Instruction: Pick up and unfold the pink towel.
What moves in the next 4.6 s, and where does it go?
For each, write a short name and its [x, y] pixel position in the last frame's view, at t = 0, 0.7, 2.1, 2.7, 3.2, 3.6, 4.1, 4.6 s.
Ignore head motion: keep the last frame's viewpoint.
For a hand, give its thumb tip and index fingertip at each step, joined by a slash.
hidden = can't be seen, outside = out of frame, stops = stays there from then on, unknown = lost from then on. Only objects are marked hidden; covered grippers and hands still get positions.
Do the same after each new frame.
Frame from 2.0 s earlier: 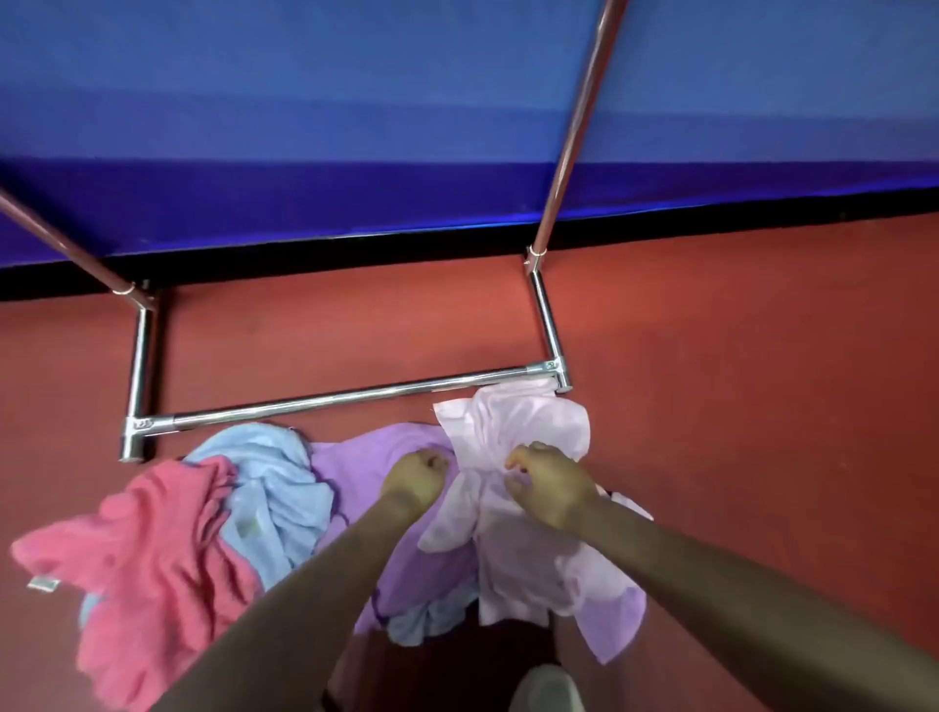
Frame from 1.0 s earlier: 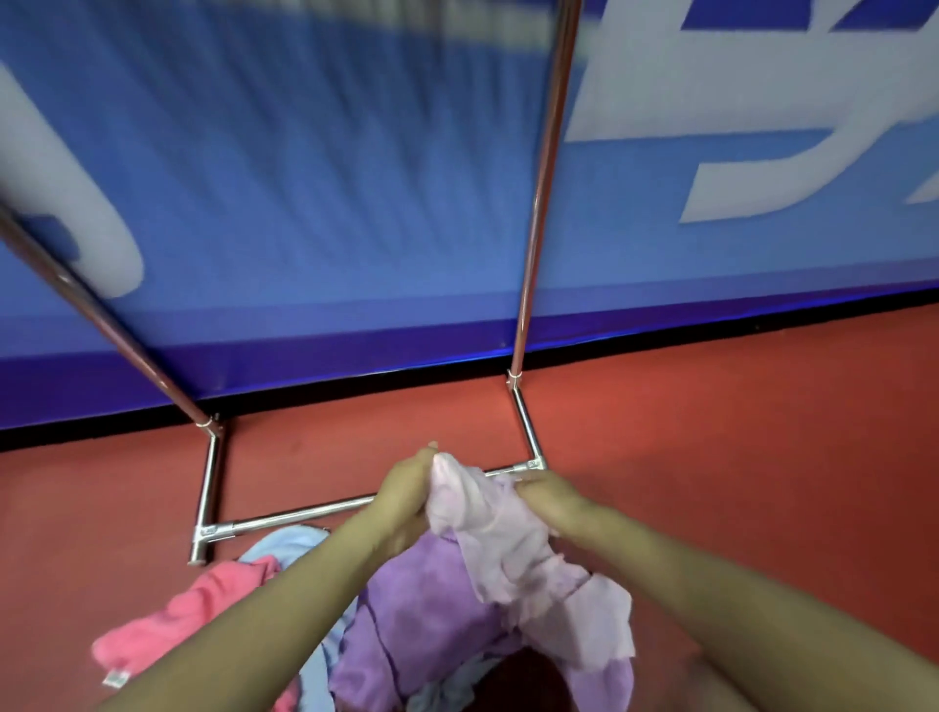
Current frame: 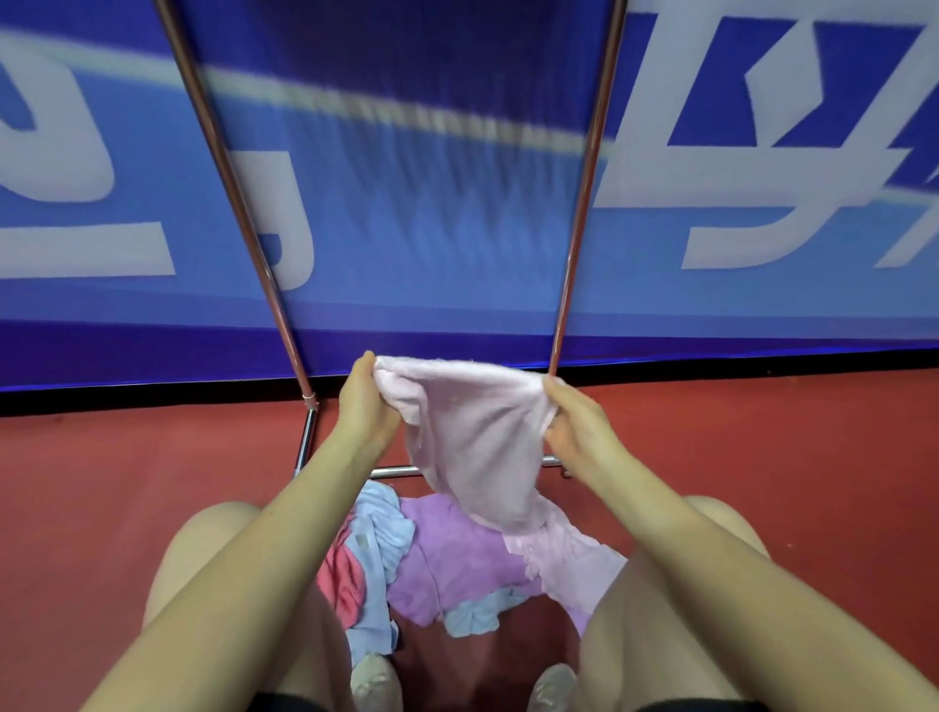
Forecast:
light pink towel: [477, 437] [481, 445] [474, 507] [466, 514] [484, 515] [466, 494] [472, 512] [497, 531]
left hand: [375, 351]/[406, 363] [450, 364]/[472, 373] [297, 372]/[308, 369] [464, 422]/[437, 446] [444, 411]/[461, 427] [337, 376]/[332, 400] [351, 407]/[352, 435] [411, 404]/[411, 412]
right hand: [538, 380]/[524, 384] [469, 360]/[458, 367] [563, 432]/[554, 440] [487, 406]/[476, 412] [466, 456]/[489, 469] [526, 473]/[564, 485] [590, 452]/[570, 432] [520, 432]/[509, 426]

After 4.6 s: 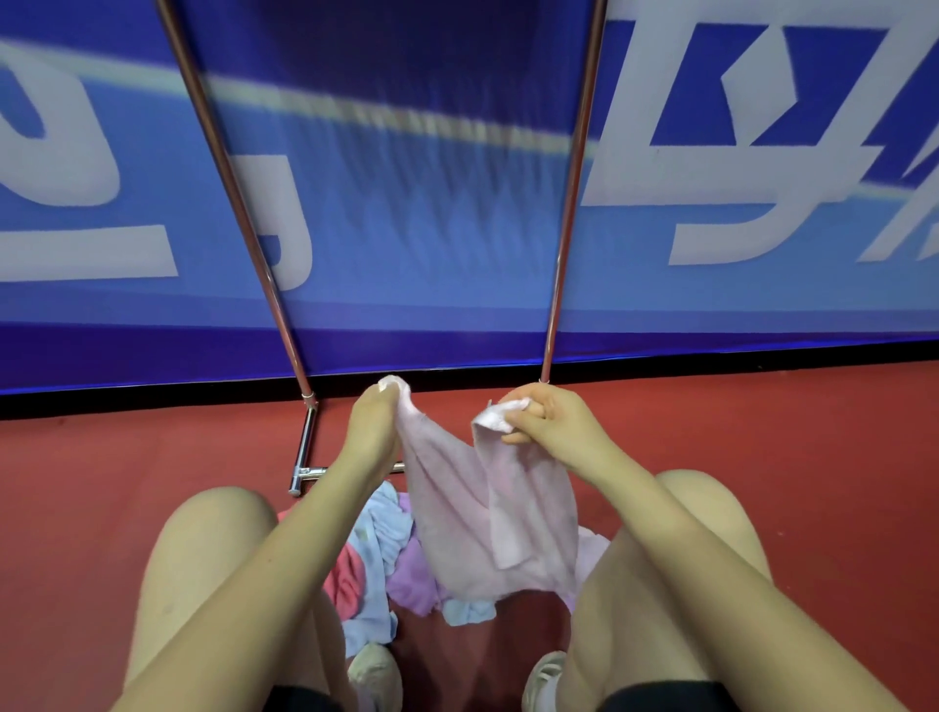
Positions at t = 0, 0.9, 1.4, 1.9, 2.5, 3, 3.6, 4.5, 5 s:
light pink towel: [487, 506] [471, 479] [460, 496] [470, 472] [434, 490] [411, 485] [434, 455] [434, 478] [460, 457]
left hand: [405, 389]/[405, 396] [434, 390]/[455, 401] [452, 380]/[469, 391] [456, 381]/[474, 397] [393, 359]/[409, 374] [305, 349]/[307, 367] [307, 360]/[329, 364] [301, 357]/[321, 369] [333, 382]/[337, 380]
right hand: [508, 413]/[497, 407] [470, 387]/[472, 410] [462, 384]/[464, 407] [465, 377]/[475, 405] [453, 466]/[489, 470] [480, 507]/[512, 521] [555, 437]/[569, 396] [551, 432]/[564, 437] [590, 384]/[587, 396]

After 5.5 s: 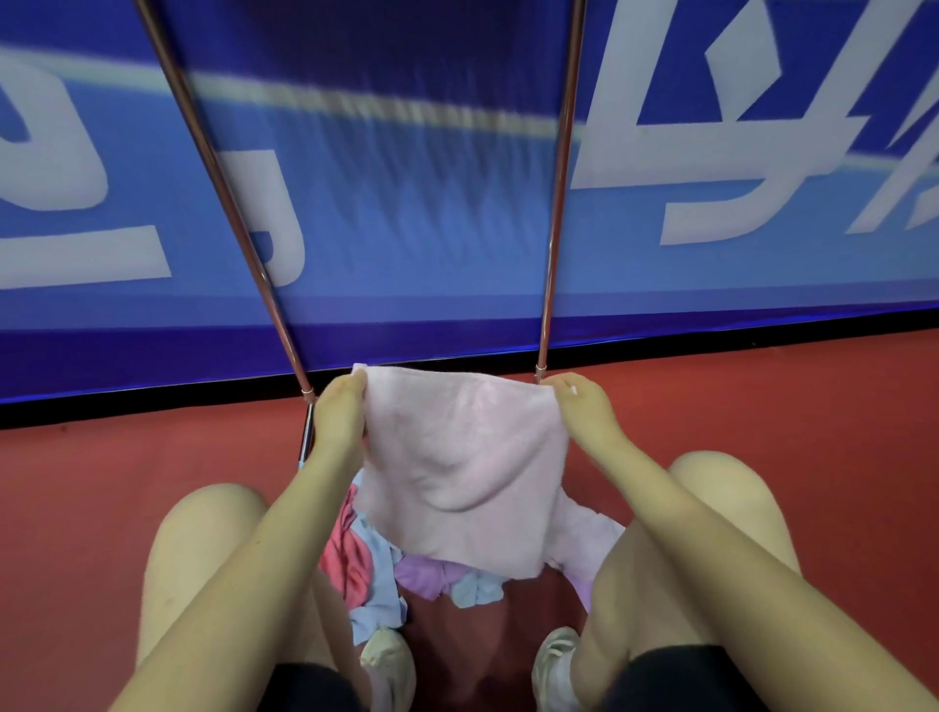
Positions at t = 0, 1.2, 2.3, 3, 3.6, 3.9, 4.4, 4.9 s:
light pink towel: [462, 467] [468, 444] [483, 448] [462, 421] [468, 432] [460, 429] [467, 425] [492, 457]
left hand: [362, 365]/[364, 393] [442, 358]/[455, 369] [468, 351]/[480, 361] [410, 341]/[420, 351] [413, 347]/[431, 351] [419, 338]/[430, 342] [423, 336]/[444, 352] [440, 356]/[447, 381]
right hand: [559, 386]/[540, 389] [467, 363]/[462, 371] [483, 345]/[482, 352] [505, 377]/[508, 357] [500, 388]/[513, 386] [497, 387]/[525, 388] [511, 377]/[528, 382] [521, 370]/[531, 377]

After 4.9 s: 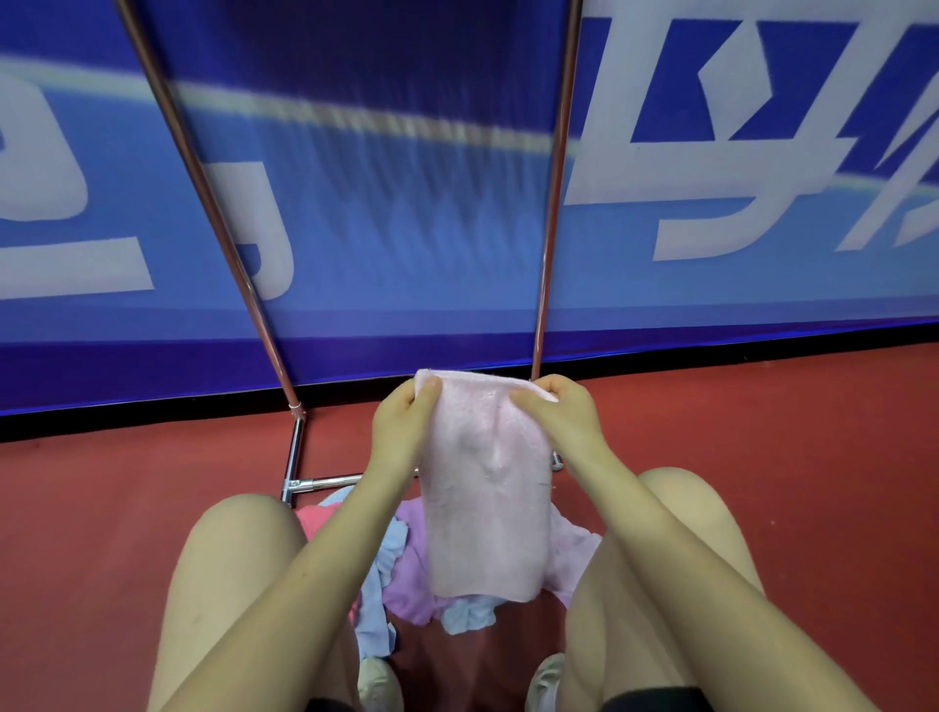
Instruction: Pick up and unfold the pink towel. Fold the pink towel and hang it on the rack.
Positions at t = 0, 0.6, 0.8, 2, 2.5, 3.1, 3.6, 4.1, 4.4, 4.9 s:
light pink towel: [486, 484] [458, 455] [455, 458] [426, 445] [432, 450] [444, 308] [327, 159] [224, 55] outside [215, 34]
left hand: [432, 378]/[439, 403] [435, 366]/[458, 369] [429, 365]/[458, 369] [383, 346]/[405, 348] [303, 369]/[322, 366] [335, 202]/[373, 195] [253, 56]/[261, 59] outside outside outside
right hand: [516, 392]/[526, 400] [472, 383]/[453, 351] [468, 379]/[458, 371] [423, 469]/[423, 458] [446, 432]/[440, 437] [357, 172]/[358, 213] outside outside outside outside

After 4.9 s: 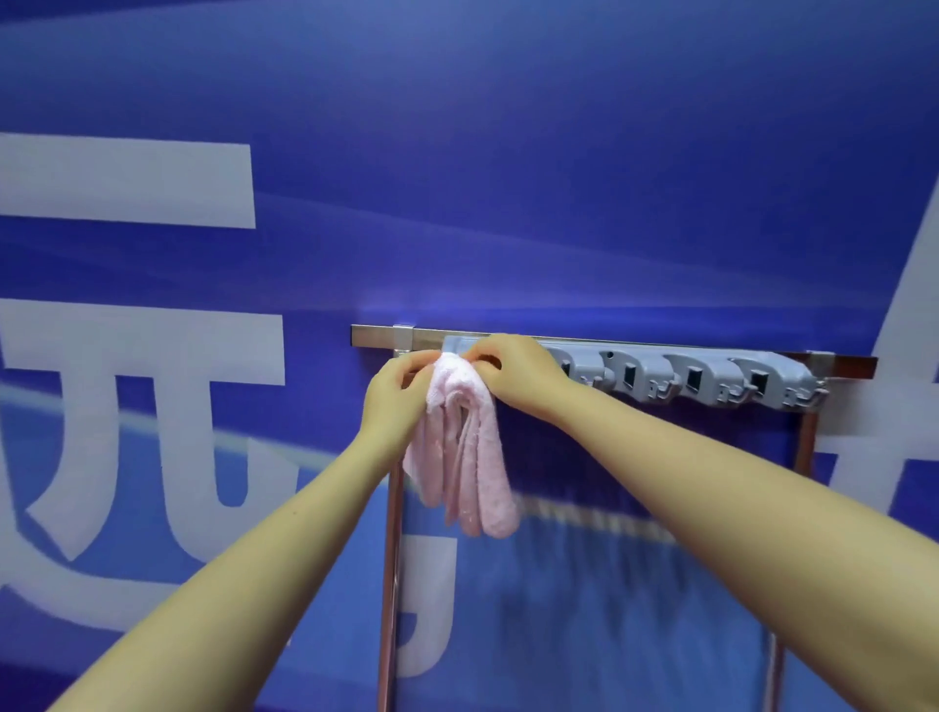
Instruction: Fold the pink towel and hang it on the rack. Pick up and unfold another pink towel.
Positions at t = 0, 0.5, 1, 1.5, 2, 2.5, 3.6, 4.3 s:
light pink towel: [459, 440] [460, 447] [458, 442] [441, 455] stops
left hand: [439, 366]/[444, 359] [429, 369]/[452, 390] [417, 361]/[441, 391] outside outside outside outside outside
right hand: [473, 361]/[462, 373] [483, 370]/[483, 393] [504, 370]/[495, 399] [755, 652]/outside outside unknown

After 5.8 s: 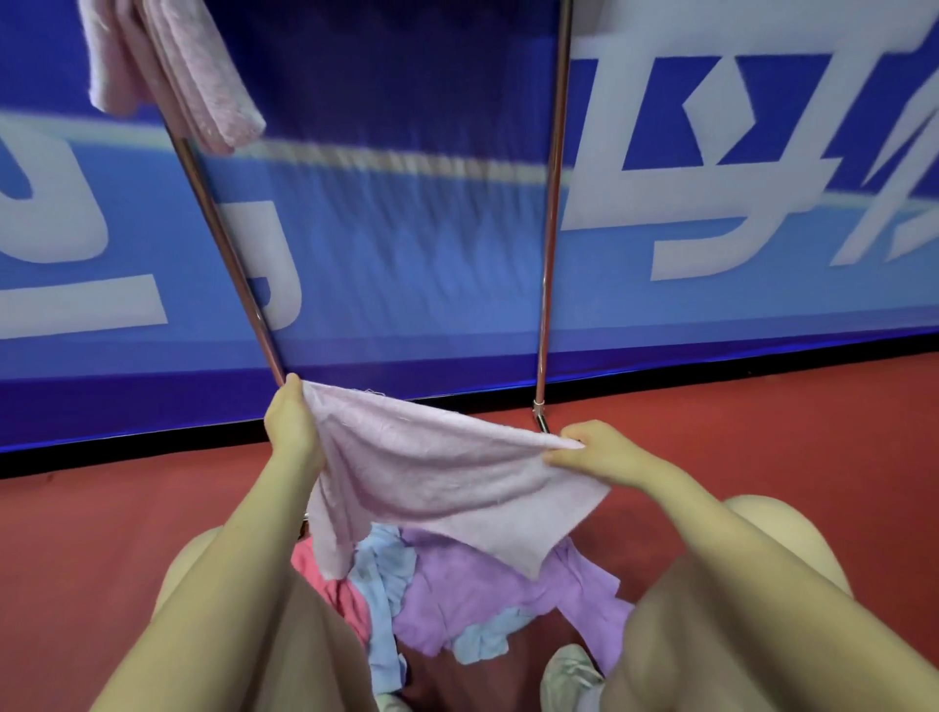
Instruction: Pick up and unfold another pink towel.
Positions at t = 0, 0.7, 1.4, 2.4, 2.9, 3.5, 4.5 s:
light pink towel: [440, 473] [511, 514] [393, 476] [503, 479] [523, 501] [514, 487] [470, 488]
left hand: [298, 374]/[314, 381] [444, 392]/[457, 411] [388, 412]/[367, 439] [407, 424]/[414, 432] [438, 451]/[422, 473] [403, 418]/[415, 433] [427, 406]/[441, 413]
right hand: [544, 456]/[581, 455] [484, 414]/[480, 402] [420, 384]/[439, 393] [587, 386]/[590, 390] [620, 395]/[620, 401] [604, 401]/[604, 403] [429, 400]/[439, 413]

